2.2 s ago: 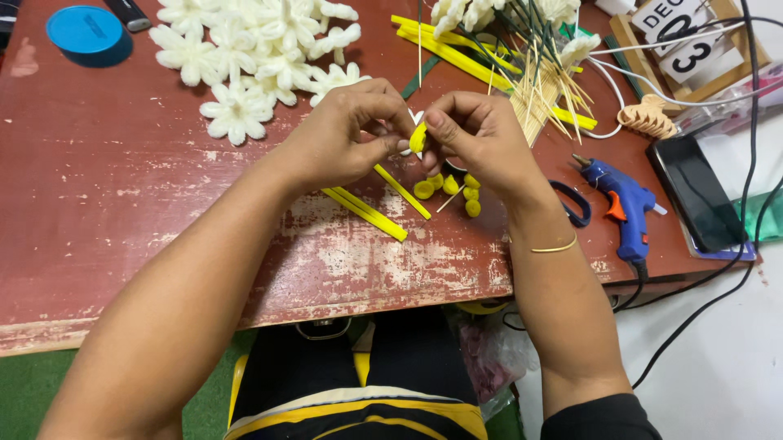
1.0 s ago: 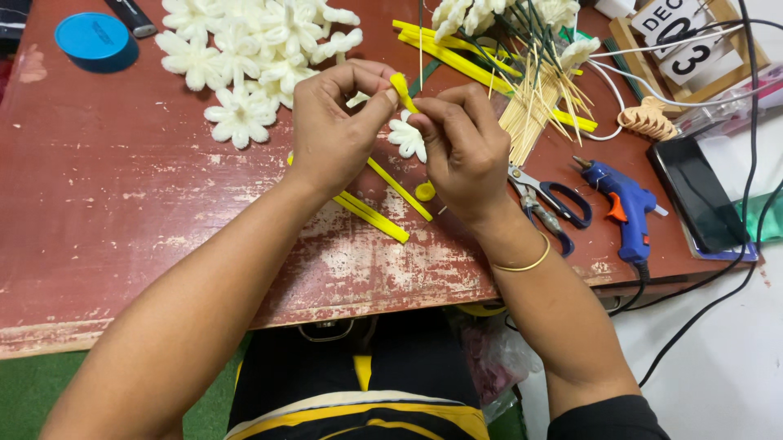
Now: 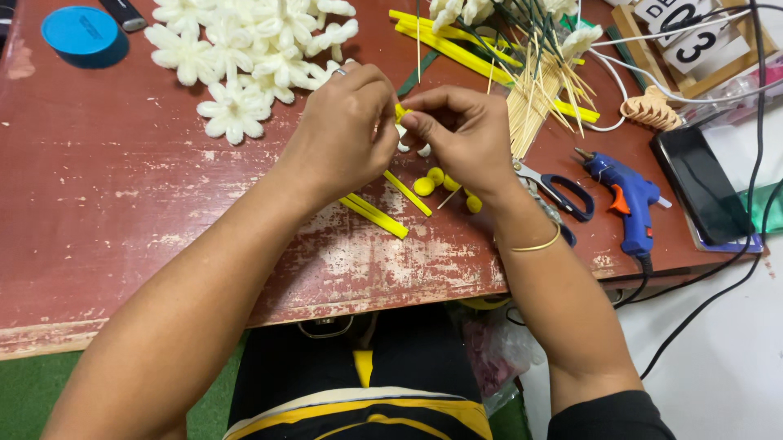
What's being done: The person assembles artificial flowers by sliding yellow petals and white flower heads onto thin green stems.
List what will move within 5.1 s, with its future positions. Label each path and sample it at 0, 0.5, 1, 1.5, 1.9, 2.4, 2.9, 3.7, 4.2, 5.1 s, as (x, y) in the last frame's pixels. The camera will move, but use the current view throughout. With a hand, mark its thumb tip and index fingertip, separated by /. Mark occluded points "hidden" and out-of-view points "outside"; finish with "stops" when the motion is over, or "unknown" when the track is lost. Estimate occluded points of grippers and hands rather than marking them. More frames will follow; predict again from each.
coiled yellow pipe cleaner: (400, 114) (412, 94) (409, 96) (400, 121) (406, 91) (405, 137) (403, 113) (390, 154) (400, 125) (410, 106)
left hand: (388, 117)/(388, 122) (406, 92)/(409, 94) (405, 89)/(404, 108) (398, 117)/(390, 137) (410, 92)/(413, 106) (409, 134)/(392, 155) (399, 115)/(402, 123) (386, 155)/(380, 173) (395, 130)/(399, 135) (409, 112)/(408, 114)
right hand: (400, 119)/(404, 107) (420, 97)/(420, 90) (414, 99)/(414, 86) (408, 127)/(402, 114) (415, 99)/(417, 91) (410, 134)/(407, 127) (413, 111)/(410, 106) (396, 153)/(403, 150) (405, 123)/(406, 121) (414, 110)/(416, 100)

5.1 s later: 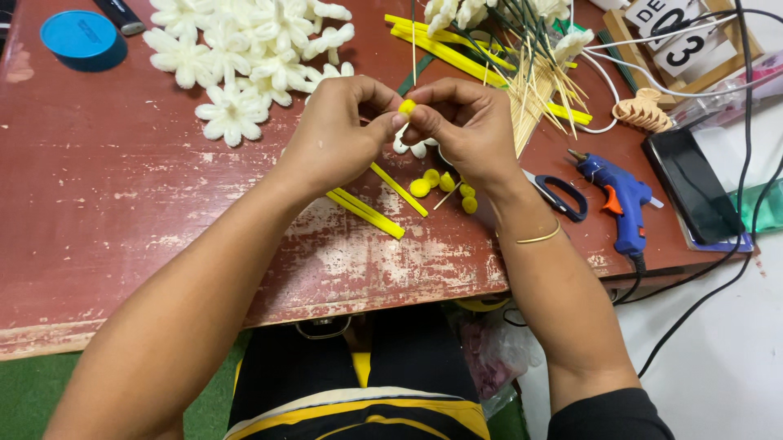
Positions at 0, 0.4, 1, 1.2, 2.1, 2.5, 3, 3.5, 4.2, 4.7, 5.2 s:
coiled yellow pipe cleaner: (407, 109) (427, 105) (416, 108) (413, 111) (411, 159) stops
short yellow pipe cleaner: (396, 187) (396, 187) (396, 187) (396, 187) (395, 189) (401, 125) (407, 100) (410, 99) (409, 92) (393, 110) (427, 98)
left hand: (406, 115)/(405, 117) (399, 111)/(395, 92) (412, 126)/(407, 122) (400, 118)/(407, 120) (362, 169)/(371, 167) (395, 121)/(394, 109) (377, 115)/(371, 118) (394, 109)/(396, 115) (383, 100)/(388, 105) (350, 115)/(366, 103) (417, 111)/(422, 111)
right hand: (411, 112)/(413, 103) (424, 103)/(429, 91) (416, 108)/(423, 96) (416, 113)/(416, 97) (403, 129)/(402, 125) (399, 134)/(403, 120) (434, 88)/(428, 84) (430, 87)/(418, 80) (432, 91)/(427, 84) (408, 127)/(409, 110) (434, 87)/(429, 70)

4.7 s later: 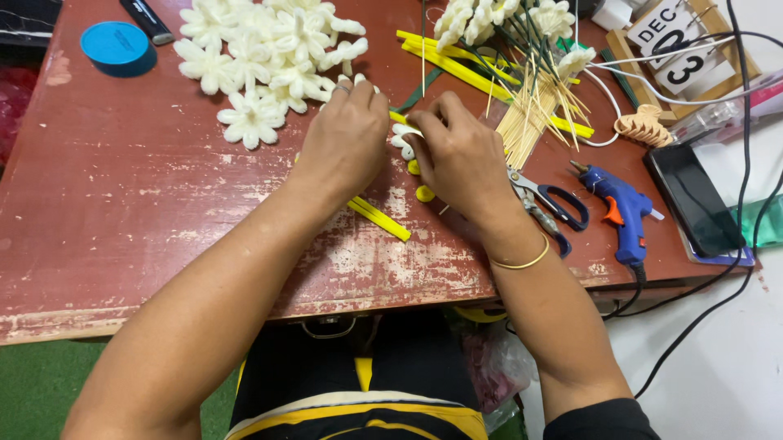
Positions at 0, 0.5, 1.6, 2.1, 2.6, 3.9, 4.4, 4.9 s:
short yellow pipe cleaner: (400, 119) (432, 107) (431, 113) (432, 115) (423, 107) (427, 122) (415, 95) (400, 103)
left hand: (358, 123)/(374, 112) (422, 119)/(427, 119) (411, 115)/(409, 126) (418, 120)/(421, 118) (418, 109)/(418, 114) (416, 127)/(422, 122) (412, 98)/(412, 95) (385, 95)/(389, 101)
right hand: (413, 135)/(415, 120) (439, 98)/(435, 82) (433, 102)/(436, 109) (434, 110)/(439, 125) (423, 113)/(424, 127) (431, 114)/(433, 119) (419, 114)/(415, 107) (411, 117)/(419, 115)

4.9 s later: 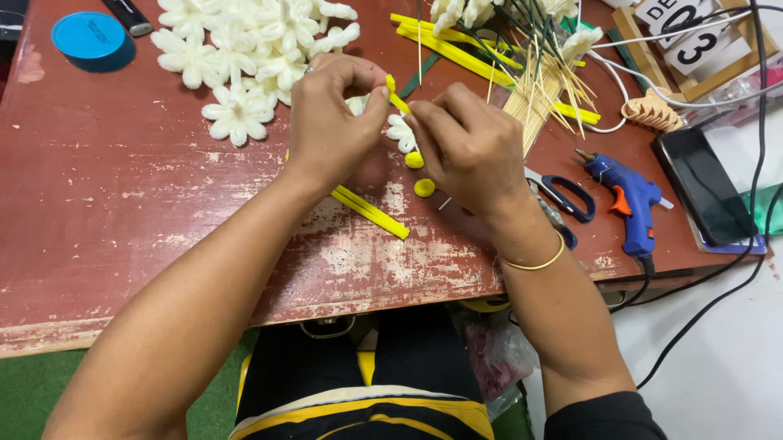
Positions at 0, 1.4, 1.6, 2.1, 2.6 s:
short yellow pipe cleaner: (395, 97) (387, 89) (396, 101) (424, 122) (402, 86)
left hand: (379, 87)/(383, 94) (373, 75)/(379, 74) (383, 89)/(386, 98) (414, 132)/(415, 134) (395, 84)/(396, 86)
right hand: (407, 111)/(415, 108) (401, 117)/(409, 110) (405, 116)/(416, 103) (430, 101)/(433, 95) (413, 110)/(409, 106)

